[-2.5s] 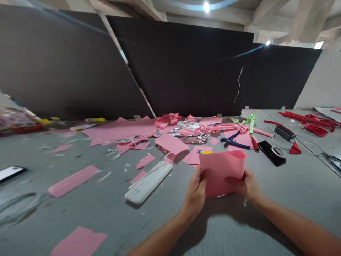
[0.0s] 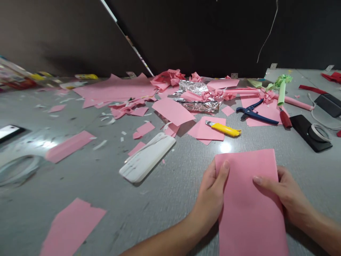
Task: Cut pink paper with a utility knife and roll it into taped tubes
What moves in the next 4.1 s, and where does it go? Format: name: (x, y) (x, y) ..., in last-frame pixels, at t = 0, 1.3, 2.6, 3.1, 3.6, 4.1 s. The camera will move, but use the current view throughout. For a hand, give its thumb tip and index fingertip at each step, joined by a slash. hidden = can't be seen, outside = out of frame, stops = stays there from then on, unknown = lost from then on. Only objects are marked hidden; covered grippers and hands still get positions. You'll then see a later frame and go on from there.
folded pink paper sheet: (249, 203) (239, 195) (248, 209) (248, 206) (245, 204) (242, 206)
left hand: (230, 158)/(235, 167) (223, 147)/(225, 150) (231, 154)/(235, 160) (231, 153)/(234, 161) (229, 153)/(231, 165) (233, 152)/(231, 163)
right hand: (253, 179)/(248, 181) (256, 161)/(257, 177) (259, 164)/(255, 174) (260, 160)/(257, 173) (266, 151)/(274, 172) (267, 151)/(269, 170)

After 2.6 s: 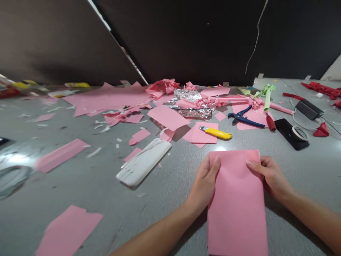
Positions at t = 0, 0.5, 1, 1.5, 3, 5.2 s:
folded pink paper sheet: (237, 201) (237, 198) (234, 197) (232, 199) (218, 166) (220, 164)
left hand: (222, 154)/(226, 160) (221, 153)/(225, 161) (220, 153)/(222, 165) (223, 152)/(222, 163) (192, 136)/(198, 143) (197, 137)/(202, 140)
right hand: (245, 161)/(243, 171) (245, 157)/(245, 170) (251, 150)/(259, 168) (251, 149)/(255, 166) (238, 167)/(255, 180) unknown

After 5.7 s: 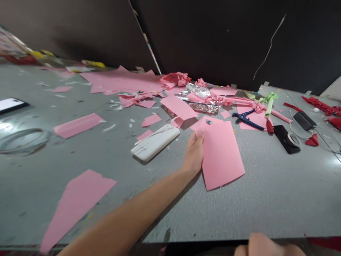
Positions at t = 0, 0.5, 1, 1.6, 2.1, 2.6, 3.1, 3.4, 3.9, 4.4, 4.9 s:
folded pink paper sheet: (220, 154) (219, 155) (224, 160) (228, 148) (233, 194) (232, 204) (218, 182) (227, 178) (233, 181) (231, 171) (238, 186)
yellow utility knife: (209, 122) (209, 122) (209, 122) (209, 122) (209, 122) (209, 122) (209, 122) (209, 122) (209, 122) (209, 122) (222, 129)
left hand: (206, 129)/(209, 133) (205, 129)/(208, 134) (210, 130)/(213, 136) (219, 139)/(218, 143) (231, 159)/(233, 159) (210, 170)/(203, 178) (195, 161)/(186, 171) (203, 175)/(205, 158) (216, 188)/(219, 171) (213, 165)/(219, 155) (236, 195)/(231, 174)

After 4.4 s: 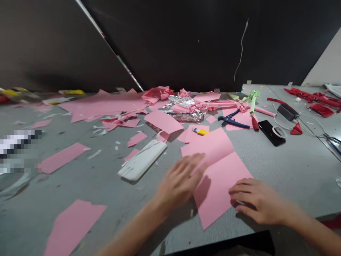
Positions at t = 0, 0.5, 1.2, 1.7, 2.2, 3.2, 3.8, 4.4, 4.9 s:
folded pink paper sheet: (217, 173) (229, 185) (217, 183) stops
yellow utility knife: (201, 132) (204, 133) (226, 148) (228, 159) (232, 159) (236, 163) (235, 163) (227, 149) (215, 156)
blue pruning shears: (232, 121) (232, 121) (232, 121) (232, 121) (232, 121) (213, 108) (201, 129) (191, 130) (191, 130)
left hand: (202, 169)/(206, 159) (228, 193)/(223, 175) (218, 193)/(222, 162) (186, 149)/(188, 146) (206, 126)/(207, 123) (210, 118)/(214, 107) (200, 134)/(201, 124) (219, 182)/(217, 159) (216, 189)/(217, 158)
right hand: (236, 209)/(229, 206) (216, 137)/(215, 135) (240, 154)/(238, 152) (234, 164)/(231, 162) (232, 165)/(230, 163) (231, 167)/(230, 164) (231, 166)/(229, 164) (244, 158)/(239, 153) (242, 172)/(232, 167)

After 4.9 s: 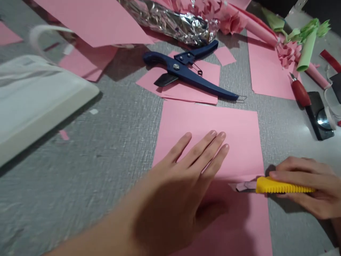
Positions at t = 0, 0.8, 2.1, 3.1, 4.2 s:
yellow utility knife: (274, 186) (266, 192) (264, 191) (266, 188) (274, 188)
left hand: (224, 199)/(233, 147) (224, 199)/(242, 159) (234, 201)/(232, 152) (230, 200)/(232, 149) (228, 198)/(231, 150)
right hand: (285, 190)/(267, 176) (282, 201)/(262, 181) (281, 208)/(265, 183) (288, 203)/(267, 180) (295, 203)/(274, 179)

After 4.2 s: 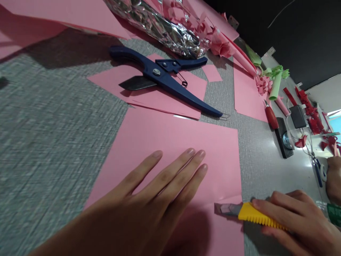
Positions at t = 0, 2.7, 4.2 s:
folded pink paper sheet: (181, 199) (181, 199) (226, 208)
yellow utility knife: (253, 215) (278, 208) (273, 201)
right hand: (272, 231)/(252, 203) (289, 221)/(272, 198) (271, 206)/(259, 193)

